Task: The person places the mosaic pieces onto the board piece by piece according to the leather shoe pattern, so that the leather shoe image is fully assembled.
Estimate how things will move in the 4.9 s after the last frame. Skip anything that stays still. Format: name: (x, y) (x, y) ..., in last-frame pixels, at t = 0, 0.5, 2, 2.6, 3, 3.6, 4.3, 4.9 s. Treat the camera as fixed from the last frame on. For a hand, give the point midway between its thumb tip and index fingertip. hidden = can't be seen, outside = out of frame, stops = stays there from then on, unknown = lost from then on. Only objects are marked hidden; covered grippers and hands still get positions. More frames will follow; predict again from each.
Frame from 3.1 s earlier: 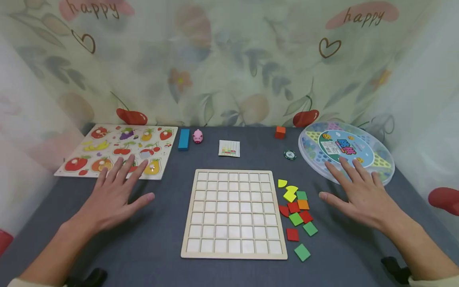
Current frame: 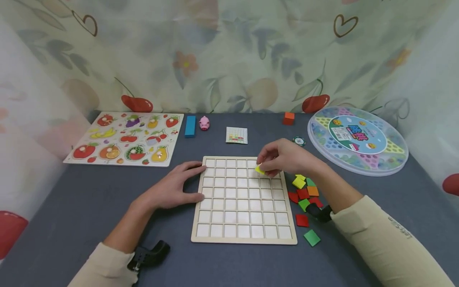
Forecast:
yellow quarter-circle tile: (260, 170) (229, 185) (220, 193) stops
yellow quarter-circle tile: (301, 177) (301, 177) (301, 177) (301, 177) (301, 177) (302, 176) (290, 166) (247, 186)
right hand: (259, 167) (230, 181) (230, 182) (274, 172) (293, 173) (297, 176) (285, 166) (245, 182)

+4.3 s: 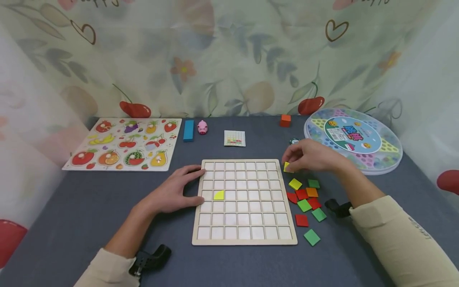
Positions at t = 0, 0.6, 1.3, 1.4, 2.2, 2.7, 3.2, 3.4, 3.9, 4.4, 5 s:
yellow quarter-circle tile: (288, 167) (246, 188) (242, 195) stops
yellow square tile: (296, 184) (296, 184) (296, 184) (296, 184) (296, 184) (295, 183) (280, 177) (265, 182) (235, 200) (230, 206) (231, 207)
right hand: (282, 167) (244, 184) (239, 191) (243, 189) (289, 180) (292, 181) (276, 174) (261, 179) (232, 196) (231, 199) (232, 194)

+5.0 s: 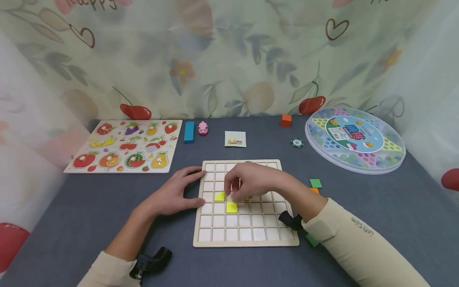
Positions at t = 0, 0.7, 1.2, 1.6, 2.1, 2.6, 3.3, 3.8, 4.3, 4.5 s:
orange square tile: (315, 191) (315, 191) (315, 191) (313, 194) (315, 194) (297, 182) (231, 197) (220, 207) stops
right hand: (232, 196) (281, 185) (308, 190) (308, 191) (310, 192) (291, 179) (229, 194) (220, 201) stops

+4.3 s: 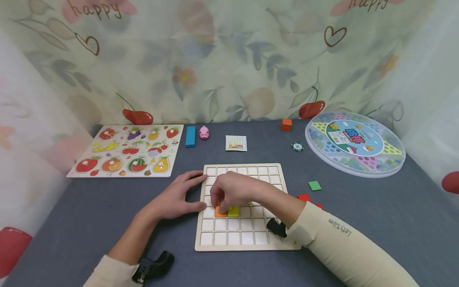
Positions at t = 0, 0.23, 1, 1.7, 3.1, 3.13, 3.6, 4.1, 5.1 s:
green square tile: (315, 186) (315, 186) (315, 185) (314, 185) (252, 195) (249, 196) (221, 220) (220, 224) (220, 224)
right hand: (219, 208) (220, 207) (267, 194) (309, 184) (249, 191) (247, 193) (220, 215) (219, 220) (262, 201)

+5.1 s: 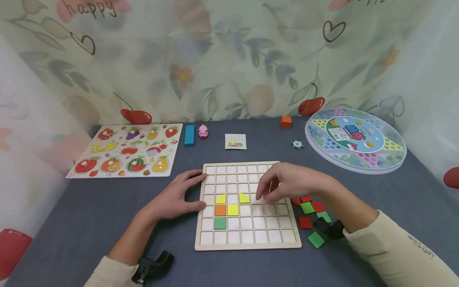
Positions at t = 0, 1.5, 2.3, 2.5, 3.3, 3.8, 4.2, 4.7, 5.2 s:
red square tile: (306, 199) (293, 190) (237, 217) (233, 220) stops
right hand: (261, 199) (290, 187) (234, 212) (231, 215) (234, 214) (271, 203) (304, 207) (318, 217) (314, 211)

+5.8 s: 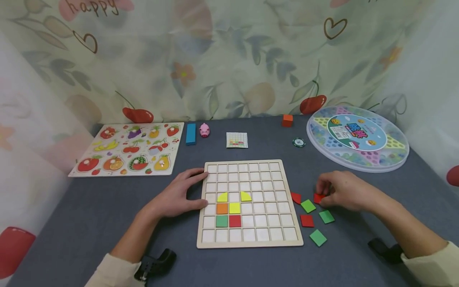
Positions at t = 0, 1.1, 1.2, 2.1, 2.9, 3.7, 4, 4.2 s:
red square tile: (318, 198) (258, 204) (253, 209) (247, 222) stops
right hand: (314, 197) (254, 200) (251, 204) (247, 215) (292, 204) (305, 205) stops

